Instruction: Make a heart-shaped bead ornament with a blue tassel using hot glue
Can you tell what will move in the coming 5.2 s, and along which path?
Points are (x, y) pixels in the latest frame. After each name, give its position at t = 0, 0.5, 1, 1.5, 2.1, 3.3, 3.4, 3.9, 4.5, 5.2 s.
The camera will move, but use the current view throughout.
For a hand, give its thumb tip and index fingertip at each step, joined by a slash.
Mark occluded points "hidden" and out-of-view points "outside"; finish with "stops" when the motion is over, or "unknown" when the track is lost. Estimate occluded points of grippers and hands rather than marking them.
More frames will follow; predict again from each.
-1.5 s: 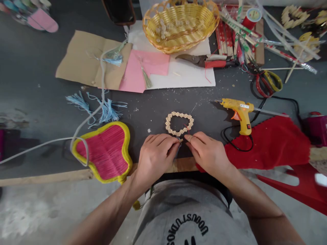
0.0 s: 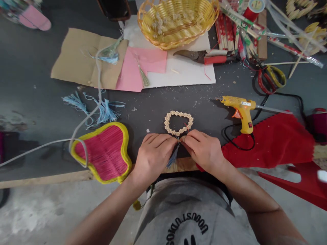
left hand: (174, 143)/(178, 143) (173, 151)/(173, 151) (174, 160)/(174, 163) (179, 174)/(171, 179) (171, 176)/(174, 170) (178, 146)/(178, 143) (179, 143)/(179, 141) (176, 144)/(175, 145) (173, 158)/(167, 159) (165, 118)/(170, 111)
right hand: (184, 142)/(184, 143) (184, 143)/(182, 142) (189, 149)/(186, 145) (196, 158)/(195, 156) (184, 154)/(177, 145) (185, 142)/(184, 141) (186, 142)/(184, 141) (198, 139)/(194, 141) (294, 151)/(290, 149) (190, 137)/(195, 136)

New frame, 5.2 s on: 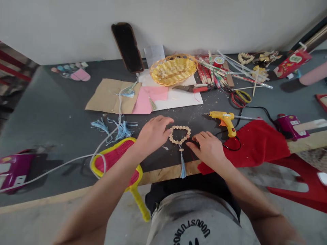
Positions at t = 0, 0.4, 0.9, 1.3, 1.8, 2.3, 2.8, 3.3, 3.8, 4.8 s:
bead heart ornament with blue tassel: (180, 136) (179, 136) (177, 135) (171, 133) (170, 131) (167, 132) (169, 129) (167, 123) (169, 122) (165, 119)
left hand: (169, 130)/(173, 124) (176, 127)/(177, 127) (176, 129)/(175, 126) (174, 127)/(174, 123) (173, 124)/(173, 122) (173, 127)/(174, 123) (174, 125)/(176, 123) (171, 121)/(172, 119) (172, 121)/(173, 120) (167, 117)/(167, 114)
right hand: (189, 143)/(194, 143) (198, 137)/(198, 139) (188, 139)/(189, 142) (219, 115)/(219, 116) (177, 132)/(182, 129) (188, 117)/(191, 120) (179, 119)/(180, 123) (192, 107)/(193, 113) (182, 115)/(184, 122) (208, 104)/(210, 112)

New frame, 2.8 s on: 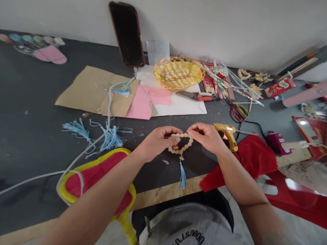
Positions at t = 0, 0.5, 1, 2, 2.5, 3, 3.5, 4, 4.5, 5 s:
bead heart ornament with blue tassel: (180, 144) (182, 139) (185, 139) (175, 132) (173, 135) (169, 136) (167, 135) (171, 137) (174, 137) (187, 143)
left hand: (184, 139)/(183, 135) (181, 134)/(179, 131) (183, 135)/(181, 131) (173, 126)/(171, 122) (163, 123)/(167, 118) (164, 140)/(165, 121) (165, 141)/(166, 119) (169, 137)/(170, 132) (168, 136)/(170, 132) (182, 168)/(183, 170)
right hand: (188, 131)/(187, 135) (204, 121)/(202, 126) (193, 128)/(192, 134) (225, 121)/(223, 129) (187, 138)/(186, 139) (171, 133)/(170, 133) (173, 132)/(174, 133) (179, 135)/(178, 137) (210, 160)/(210, 163) (212, 156)/(210, 157)

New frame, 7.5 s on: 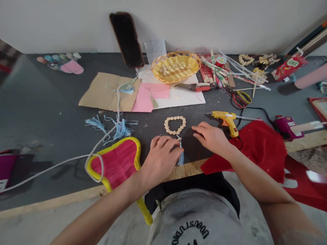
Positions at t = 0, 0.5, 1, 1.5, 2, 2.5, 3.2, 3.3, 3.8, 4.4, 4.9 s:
thin red thread: hidden (203, 145) (203, 145) (198, 134) (226, 120) (220, 139) (248, 125) (241, 130) (214, 137) hidden (199, 136)
left hand: (177, 152)/(182, 151) (176, 159)/(181, 159) (177, 159)/(182, 158) (179, 157)/(184, 158) (178, 164)/(181, 165) (200, 135)/(201, 136) (175, 119)/(173, 131) (174, 123)/(171, 133) (156, 137)/(153, 140) (162, 125)/(158, 130) (128, 131)/(128, 134)
right hand: (195, 134)/(192, 130) (194, 135)/(194, 137) (207, 132)/(201, 126) (194, 133)/(192, 133) (224, 113)/(222, 114) (202, 133)/(202, 136) (222, 121)/(216, 124) (219, 127)/(215, 130) (220, 126)/(217, 128) (205, 153)/(201, 153) (228, 142)/(223, 136)

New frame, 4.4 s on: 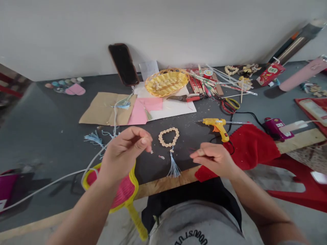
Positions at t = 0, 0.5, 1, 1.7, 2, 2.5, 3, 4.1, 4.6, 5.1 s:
thin red thread: (171, 151) (157, 145) (138, 168) (191, 185) (187, 178) (182, 163) hidden (156, 105) (147, 113) (139, 116)
left hand: (149, 137)/(146, 141) (120, 144)/(121, 148) (124, 148)/(123, 149) (120, 139)/(123, 140) (112, 141)/(114, 141) (55, 174)/(75, 171) (168, 163)/(169, 125) (166, 134)/(166, 132) (166, 134)/(168, 129) (167, 134)/(169, 133)
right hand: (192, 160)/(189, 160) (216, 148)/(212, 142) (177, 171)/(180, 170) (203, 194)/(202, 190) (202, 183)/(199, 180) (200, 164)/(198, 162) (171, 144)/(167, 144) (181, 118)/(183, 120) (173, 123)/(175, 126) (170, 127)/(173, 131)

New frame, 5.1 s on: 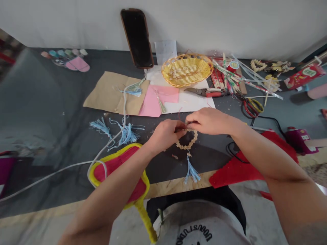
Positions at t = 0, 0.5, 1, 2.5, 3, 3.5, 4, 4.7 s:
thin red thread: (180, 116) (182, 116) (188, 129) (186, 129) (188, 130) (187, 124) (184, 121) (188, 127)
left hand: (185, 132)/(186, 130) (184, 131)/(186, 130) (186, 132)/(187, 130) (184, 129)/(185, 132) (183, 130)/(186, 132) (183, 128)/(185, 128) (183, 129)/(186, 125) (182, 131)/(186, 122)
right hand: (191, 125)/(193, 130) (197, 127)/(194, 125) (191, 142)/(190, 137) (190, 132)/(189, 135) (194, 138)/(191, 135) (191, 125)/(187, 127) (188, 120)/(184, 121) (196, 132)/(192, 135)

